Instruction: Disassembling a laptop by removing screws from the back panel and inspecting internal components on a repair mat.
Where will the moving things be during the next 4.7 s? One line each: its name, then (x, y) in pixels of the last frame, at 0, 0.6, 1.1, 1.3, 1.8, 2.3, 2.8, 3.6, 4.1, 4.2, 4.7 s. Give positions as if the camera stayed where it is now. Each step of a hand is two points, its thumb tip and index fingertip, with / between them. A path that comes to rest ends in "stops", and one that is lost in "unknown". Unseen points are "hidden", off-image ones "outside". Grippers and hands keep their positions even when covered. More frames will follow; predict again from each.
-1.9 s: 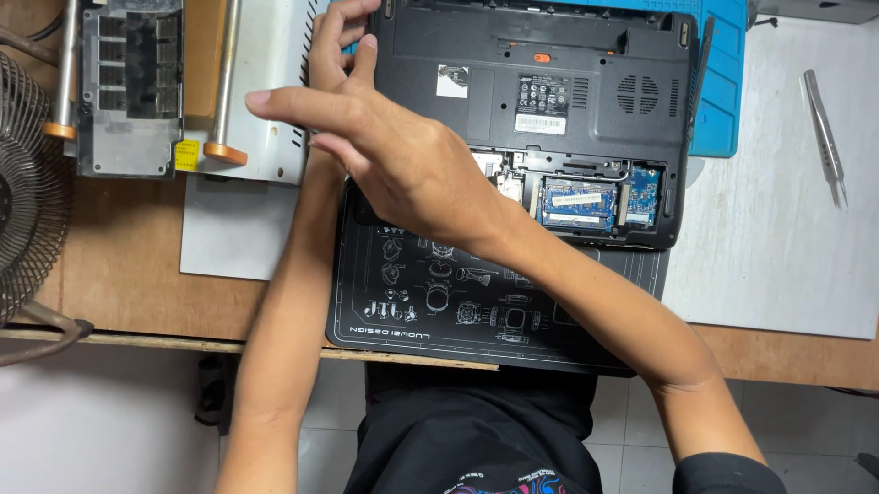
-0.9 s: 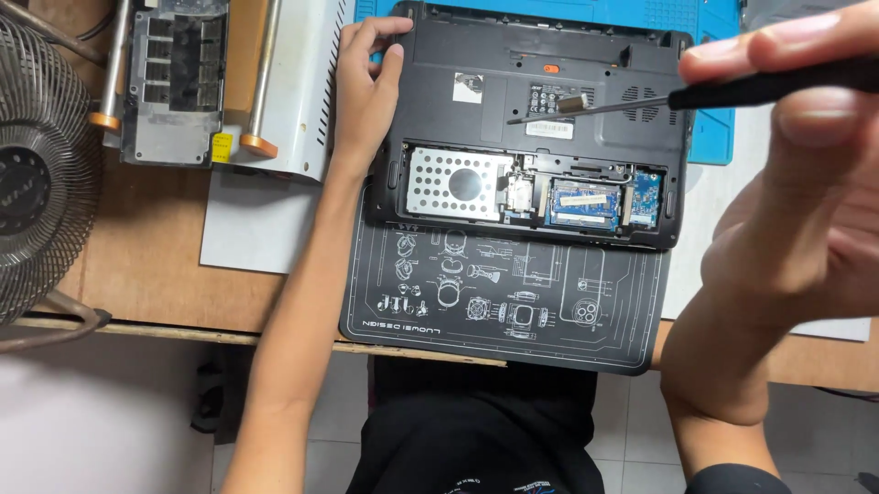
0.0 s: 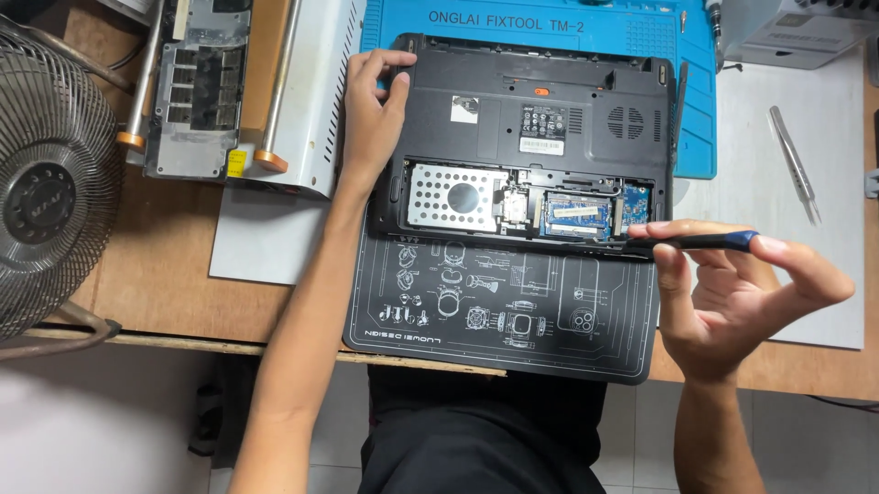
black precision screwdriver with blue cap: (673, 243) (735, 239) (727, 230) (723, 231) (705, 238) (710, 237) (707, 248) (704, 241) stops
right hand: (671, 239)/(757, 252) (740, 234)/(819, 246) (728, 226)/(804, 237) (716, 225)/(800, 239) (721, 239)/(796, 233) (741, 248)/(800, 246) (723, 251)/(799, 245) (731, 250)/(795, 241) (738, 249)/(796, 241) (725, 246)/(795, 247) (721, 252)/(794, 244)

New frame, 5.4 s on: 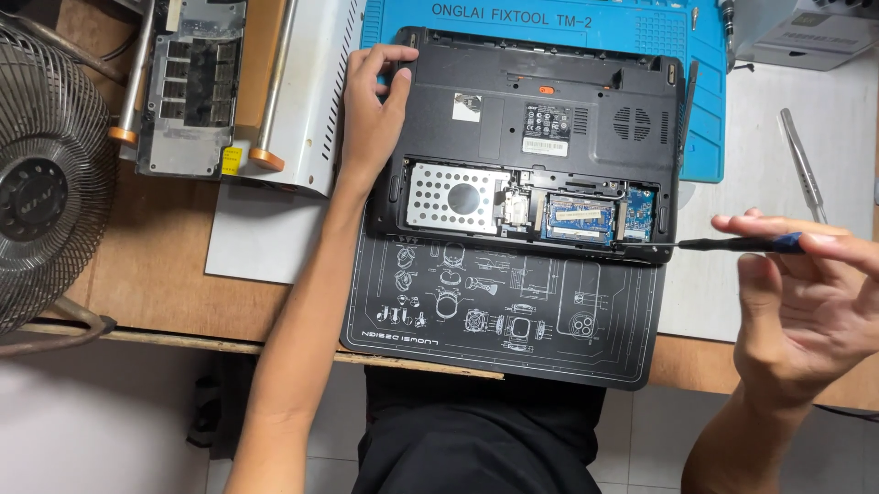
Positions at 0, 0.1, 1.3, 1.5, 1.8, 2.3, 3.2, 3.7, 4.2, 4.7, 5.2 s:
black precision screwdriver with blue cap: (714, 244) (710, 248) (777, 233) (797, 216) (762, 201) (742, 199) (654, 157) (361, 99) (355, 116) (364, 92) (377, 107)
left hand: (402, 72)/(417, 56) (403, 72)/(416, 56) (434, 88)/(440, 72) (502, 121)/(511, 102) (581, 206)/(578, 171) (570, 189)/(563, 181) (342, 62)/(389, 23) (312, 59)/(376, 28) (313, 56)/(377, 29) (335, 59)/(390, 36) (342, 58)/(400, 41)
right hand: (740, 258)/(809, 246) (731, 258)/(806, 251) (805, 232)/(851, 229) (846, 219)/(872, 215) (805, 202)/(835, 197) (765, 205)/outside (662, 153)/(797, 152) (379, 103)/(388, 64) (346, 136)/(368, 79) (367, 116)/(378, 71) (355, 126)/(377, 81)

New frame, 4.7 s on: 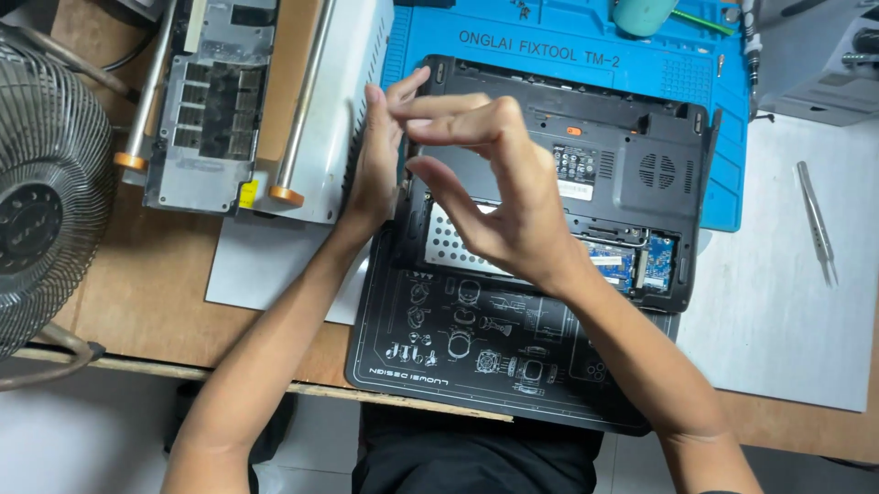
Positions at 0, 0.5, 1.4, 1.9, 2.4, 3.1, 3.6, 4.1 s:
black precision screwdriver with blue cap: (412, 148) (428, 169) (423, 170) (425, 169) (417, 173) (425, 151) (519, 102) (598, 61)
left hand: (370, 97)/(423, 69) (378, 96)/(432, 74) (374, 96)/(429, 74) (378, 96)/(431, 76) (379, 97)/(430, 79) (380, 97)/(432, 81) (385, 97)/(439, 80) (388, 98)/(441, 87)
right hand: (411, 170)/(431, 131) (400, 183)/(434, 146) (401, 184)/(422, 155) (398, 182)/(430, 146) (393, 189)/(417, 156) (416, 172)/(420, 133) unknown

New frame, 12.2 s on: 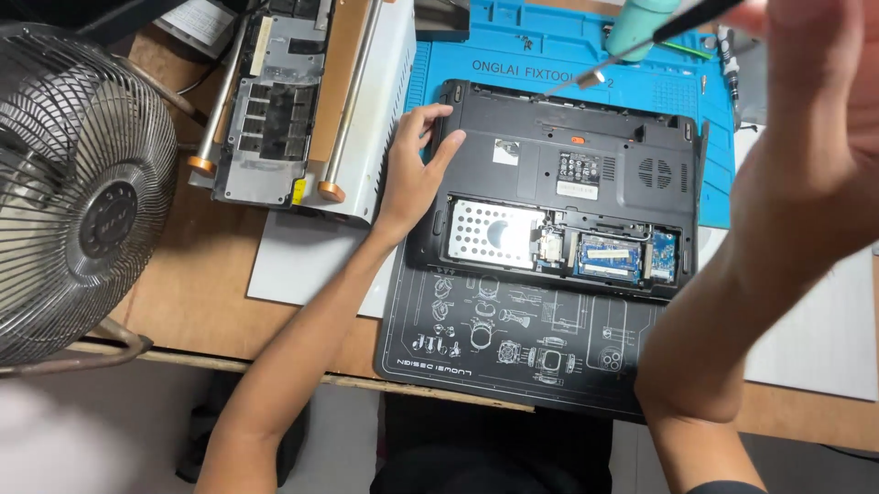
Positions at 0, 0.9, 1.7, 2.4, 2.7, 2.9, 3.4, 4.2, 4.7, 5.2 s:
black precision screwdriver with blue cap: (673, 27) (775, 278) (775, 278) (775, 286) (778, 289) (773, 282) (779, 286) (760, 283) (760, 287) (748, 282)
left hand: (458, 134)/(453, 111) (471, 142)/(472, 128) (472, 140)/(473, 127) (471, 140)/(472, 127) stops
right hand: outside (787, 278)/(870, 281) (782, 282)/(864, 285) (751, 287)/(861, 294) (778, 287)/(875, 300) (789, 285)/(853, 292) (784, 294)/(877, 297) (779, 291)/(851, 292) (760, 286)/(855, 297) (769, 289)/(832, 296)

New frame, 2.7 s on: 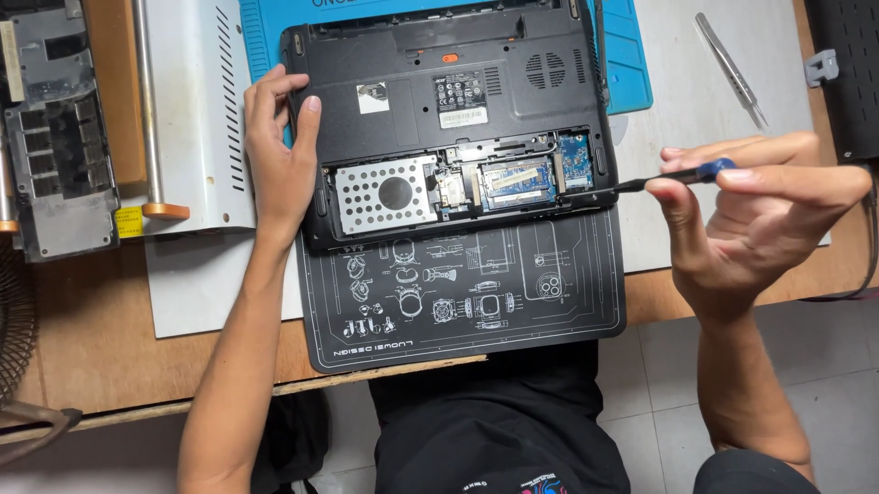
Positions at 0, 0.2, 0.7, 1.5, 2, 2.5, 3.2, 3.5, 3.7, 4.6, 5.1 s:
black precision screwdriver with blue cap: (652, 181) (650, 173) (654, 177) (639, 178) (636, 184) (628, 180) (635, 178) (637, 176) (639, 179) (663, 176) (720, 158)
right hand: (655, 178)/(749, 167) (669, 171)/(730, 162) (662, 184)/(752, 162) (661, 180)/(729, 162) (639, 181)/(730, 169) (654, 180)/(711, 173) (636, 189)/(730, 165) (651, 178)/(729, 162) (652, 180)/(726, 171) (681, 167)/(769, 164) (730, 153)/(817, 145)

